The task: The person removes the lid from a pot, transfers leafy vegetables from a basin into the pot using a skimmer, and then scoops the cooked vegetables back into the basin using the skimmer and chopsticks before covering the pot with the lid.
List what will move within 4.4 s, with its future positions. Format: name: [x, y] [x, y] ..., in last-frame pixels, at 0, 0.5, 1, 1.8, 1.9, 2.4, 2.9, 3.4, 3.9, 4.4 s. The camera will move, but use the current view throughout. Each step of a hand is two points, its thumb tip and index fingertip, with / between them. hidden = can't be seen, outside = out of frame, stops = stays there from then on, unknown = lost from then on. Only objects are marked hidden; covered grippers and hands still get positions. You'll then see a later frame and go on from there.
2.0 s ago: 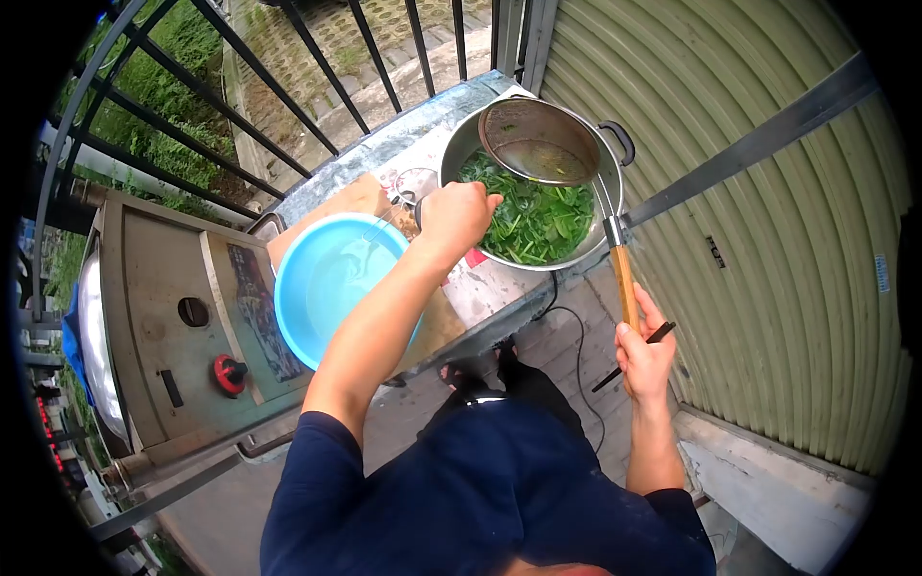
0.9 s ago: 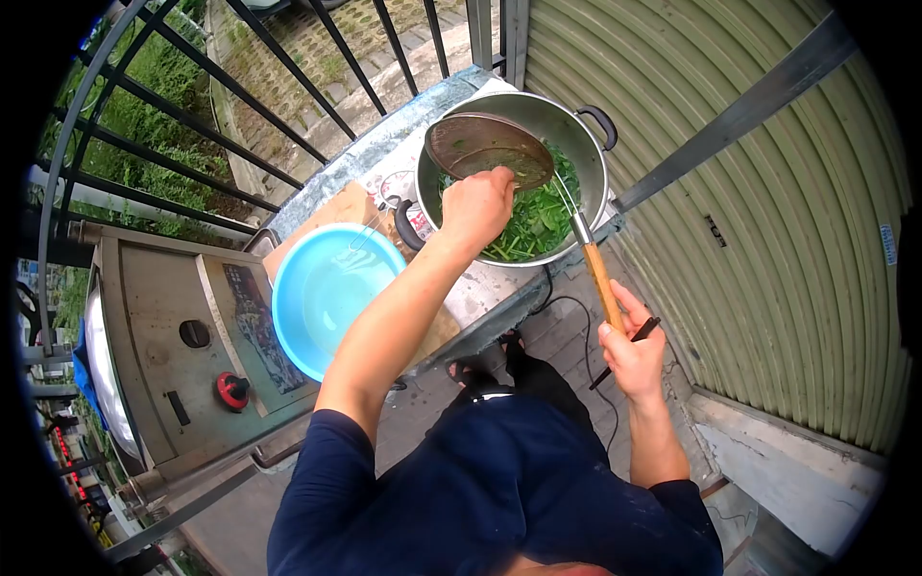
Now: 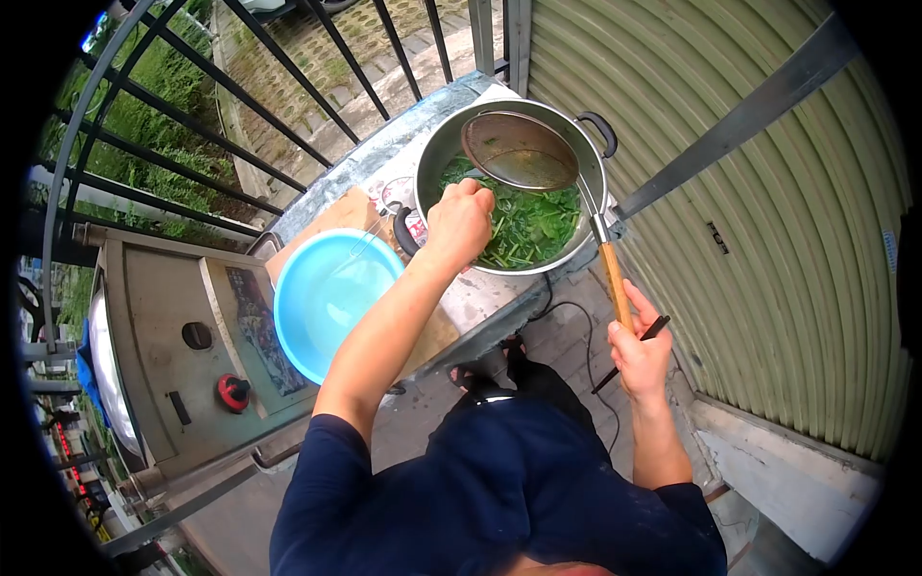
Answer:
mesh skimmer with wooden handle: [527, 154] [515, 159] [537, 151] [539, 156] [547, 151] [535, 152] [527, 141] [543, 137] [549, 165] [521, 154]
pair of black chopsticks: [632, 353] [629, 359] [640, 353] [652, 362] [655, 359] [652, 357] [643, 357] [650, 345] [672, 332] [655, 293]
left hand: [494, 203]/[487, 197] [480, 151]/[469, 150] [500, 203]/[493, 198] [515, 193]/[509, 189] [519, 208]/[510, 204] [493, 150]/[481, 144] [488, 138]/[479, 140] [496, 197]/[491, 195] [483, 225]/[486, 213] [484, 372]/[480, 360]
right hand: [613, 326]/[624, 284] [607, 335]/[617, 291] [618, 328]/[630, 288] [625, 340]/[637, 297] [628, 337]/[641, 295] [626, 337]/[638, 293] [615, 338]/[627, 290] [622, 325]/[635, 284] [646, 318]/[655, 281] [635, 289]/[634, 250]

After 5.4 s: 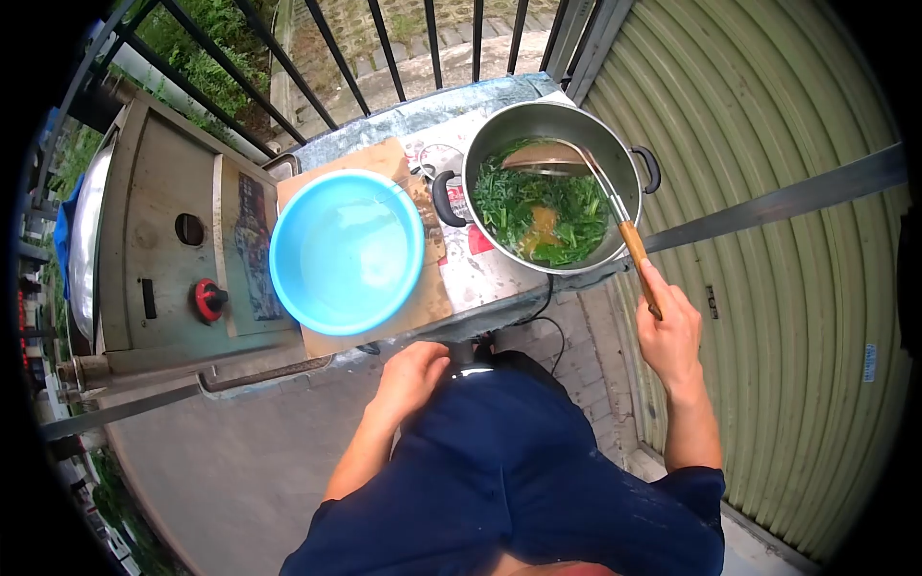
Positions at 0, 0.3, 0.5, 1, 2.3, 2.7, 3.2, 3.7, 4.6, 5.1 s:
mesh skimmer with wooden handle: [555, 158] [526, 179] [549, 200] [574, 136] [574, 173] [562, 196] [556, 200] [557, 165] [517, 146] [566, 149]
pair of black chopsticks: [687, 334] [694, 337] [698, 339] hidden [704, 325] [725, 311] [720, 299] [700, 302] [656, 292] [681, 296]
green leafy vegetables: [537, 206] [541, 211] [541, 172] [540, 199] [534, 209] [519, 196] [516, 181] [541, 211] stops
right hand: [644, 300]/[642, 260] [640, 304]/[632, 266] [672, 332]/[671, 290] [650, 268]/[651, 230] [689, 320]/[681, 270] [693, 306]/[668, 257] [684, 290]/[664, 246] [666, 284]/[656, 240] [633, 275]/[623, 242] [676, 287]/[665, 251]

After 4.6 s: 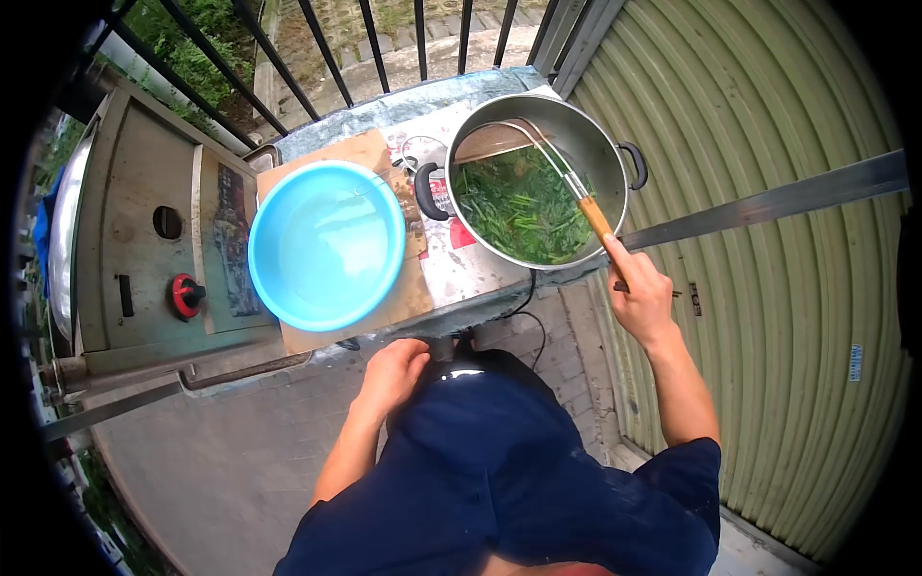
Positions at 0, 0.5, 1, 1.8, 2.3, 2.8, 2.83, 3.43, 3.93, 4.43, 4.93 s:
mesh skimmer with wooden handle: [504, 138] [554, 143] [576, 145] [527, 219] [494, 124] [534, 190] [531, 196] [563, 128] [567, 111] [565, 148] [567, 154]
pair of black chopsticks: [644, 289] [669, 293] hidden hidden [616, 289] [631, 294] [632, 295] [650, 301] [656, 312] [663, 324] [671, 338]
green leafy vegetables: [523, 207] [526, 202] [523, 202] [503, 175] [502, 193] [510, 175] [509, 165] [518, 188] [512, 186] [512, 189] [504, 187]
left hand: [424, 357]/[422, 347] [422, 355]/[420, 345] [423, 354]/[422, 346] [400, 350]/[401, 342] [381, 358]/[381, 350] [384, 347]/[385, 340] [385, 347]/[386, 340] [388, 346]/[389, 339] [395, 341]/[397, 333] stops
right hand: [620, 271]/[611, 238] [664, 284]/[654, 248] [657, 300]/[664, 261] [637, 355]/[636, 310] [592, 271]/[580, 228] [654, 346]/[649, 302] [653, 347]/[650, 305] [628, 273]/[633, 229] [635, 297]/[645, 250] [617, 303]/[627, 256] [647, 311]/[647, 262]

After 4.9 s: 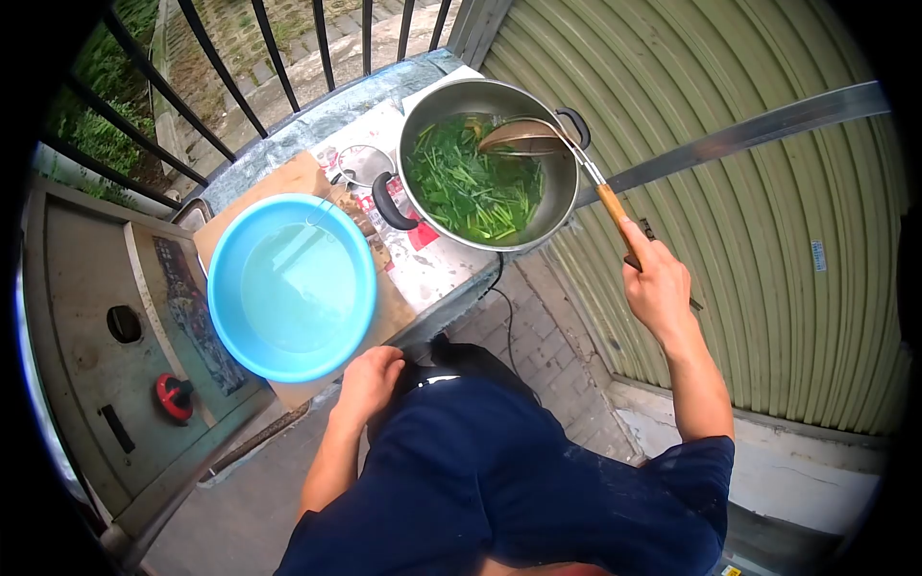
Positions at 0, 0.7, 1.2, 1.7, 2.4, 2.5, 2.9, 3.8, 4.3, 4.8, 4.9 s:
mesh skimmer with wooden handle: [529, 138] [514, 193] [510, 204] [448, 131] [476, 176] [506, 166] [504, 190] [472, 187] [494, 134] [464, 159] [482, 165]
pair of black chopsticks: [663, 284] [694, 251] [683, 285] [624, 236] [665, 248] [669, 260] [666, 240] [638, 274] [627, 266] [615, 258] [645, 264]
green leafy vegetables: [473, 183] [456, 177] [475, 161] [474, 183] [495, 198] [483, 197] [477, 155] [509, 195] [485, 189] [484, 199] [493, 201]
left hand: [400, 364]/[397, 356] [402, 369]/[399, 362] [413, 365]/[409, 357] [414, 372]/[409, 365] [415, 366]/[411, 358] [417, 369]/[412, 361] [425, 363]/[419, 355] [424, 368]/[419, 361] [423, 377]/[419, 369] [417, 380]/[412, 372] [415, 383]/[409, 375]
right hand: [635, 266]/[626, 223] [661, 259]/[626, 221] [653, 279]/[633, 244] [590, 231]/[575, 193] [636, 249]/[616, 220] [658, 254]/[643, 225] [648, 262]/[633, 231] [609, 262]/[600, 230] [605, 241]/[602, 206] [600, 258]/[594, 222] [619, 263]/[613, 229]

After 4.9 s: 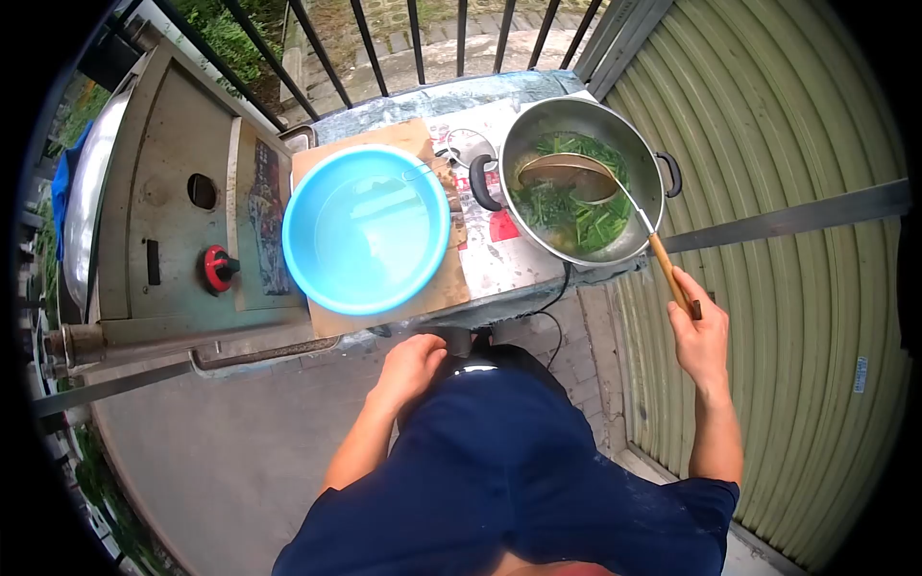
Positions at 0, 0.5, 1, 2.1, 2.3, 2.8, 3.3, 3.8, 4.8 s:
mesh skimmer with wooden handle: [575, 176] [583, 153] [614, 148] [612, 174] [598, 172] [620, 298] stops
pair of black chopsticks: [696, 310] [694, 311] [692, 312] [648, 328] [639, 331] [650, 384] [588, 365] [546, 378] [562, 339]
white power strip: hidden hidden hidden hidden hidden hidden hidden [563, 236] [554, 322]
black power plug with cord: hidden hidden hidden hidden hidden hidden hidden [560, 231] [571, 323]
green leafy vegetables: [576, 213] [571, 203] [569, 197] [558, 199] stops
left hand: [443, 353]/[441, 344] [444, 352]/[443, 342] [449, 347]/[447, 337] [458, 356]/[459, 347] [456, 352]/[457, 342] [468, 366]/[468, 358] [526, 385]/[529, 376] [557, 253]/[550, 239] [559, 328]/[560, 322]
right hand: [672, 301]/[676, 266] [667, 284]/[670, 246] [671, 284]/[677, 246] [641, 328]/[660, 297] [635, 318]/[648, 288] [644, 358]/[654, 346] [595, 339]/[591, 340] [548, 357]/[544, 360] [559, 337]/[557, 332]

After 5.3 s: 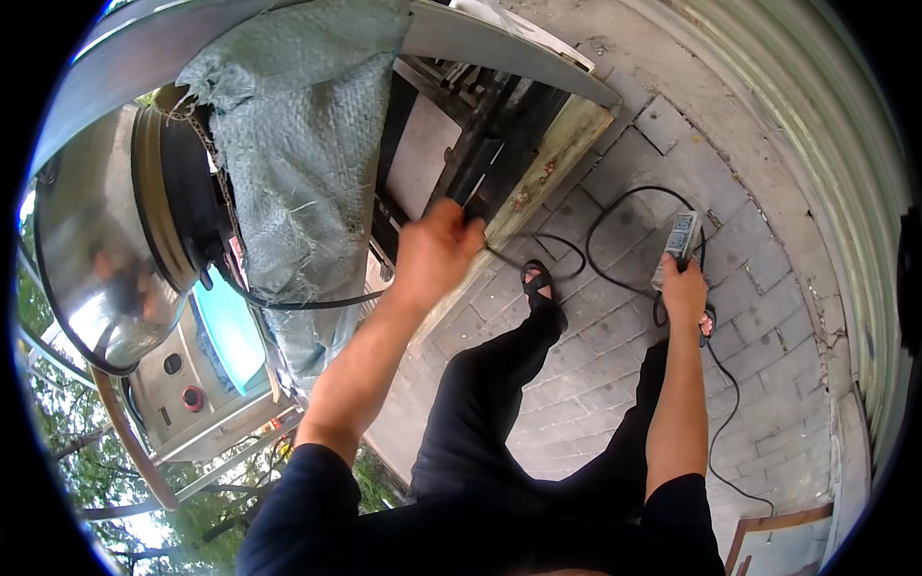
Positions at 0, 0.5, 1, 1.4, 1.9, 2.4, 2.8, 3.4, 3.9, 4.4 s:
mesh skimmer with wooden handle: [127, 439] [127, 439] [127, 439] [127, 439] [127, 439] [90, 282] [84, 337] [52, 393] [57, 259] [75, 303]
pair of black chopsticks: [681, 269] [697, 262] [713, 351] outside [219, 552] [212, 437] [202, 416] [189, 399] [183, 405] [215, 420]
white power strip: [678, 246] [682, 272] [645, 245] [645, 245] [645, 245] [645, 245] [645, 245] hidden hidden hidden
black power plug with cord: [464, 223] [376, 137] [532, 152] hidden hidden hidden hidden hidden hidden hidden
green leafy vegetables: [158, 229] [158, 229] [158, 229] [158, 229] [158, 229] [158, 229] [127, 326] [100, 331] stops
left hand: [479, 225]/[462, 226] [375, 129]/[378, 137] [544, 417]/[550, 394] [416, 534]/[422, 511] [202, 498]/[208, 518] [216, 460]/[222, 471] [208, 441]/[214, 443] [199, 430]/[202, 428] [192, 433]/[201, 438] [221, 447]/[229, 444]
right hand: [666, 255]/[683, 261] [686, 252]/[700, 256] [703, 347]/[711, 342] outside/[717, 551] [213, 567]/[190, 549] [118, 423]/[113, 403] [71, 406]/[68, 402] [47, 367]/[45, 361] [51, 329]/[54, 304] [62, 364]/[67, 345]

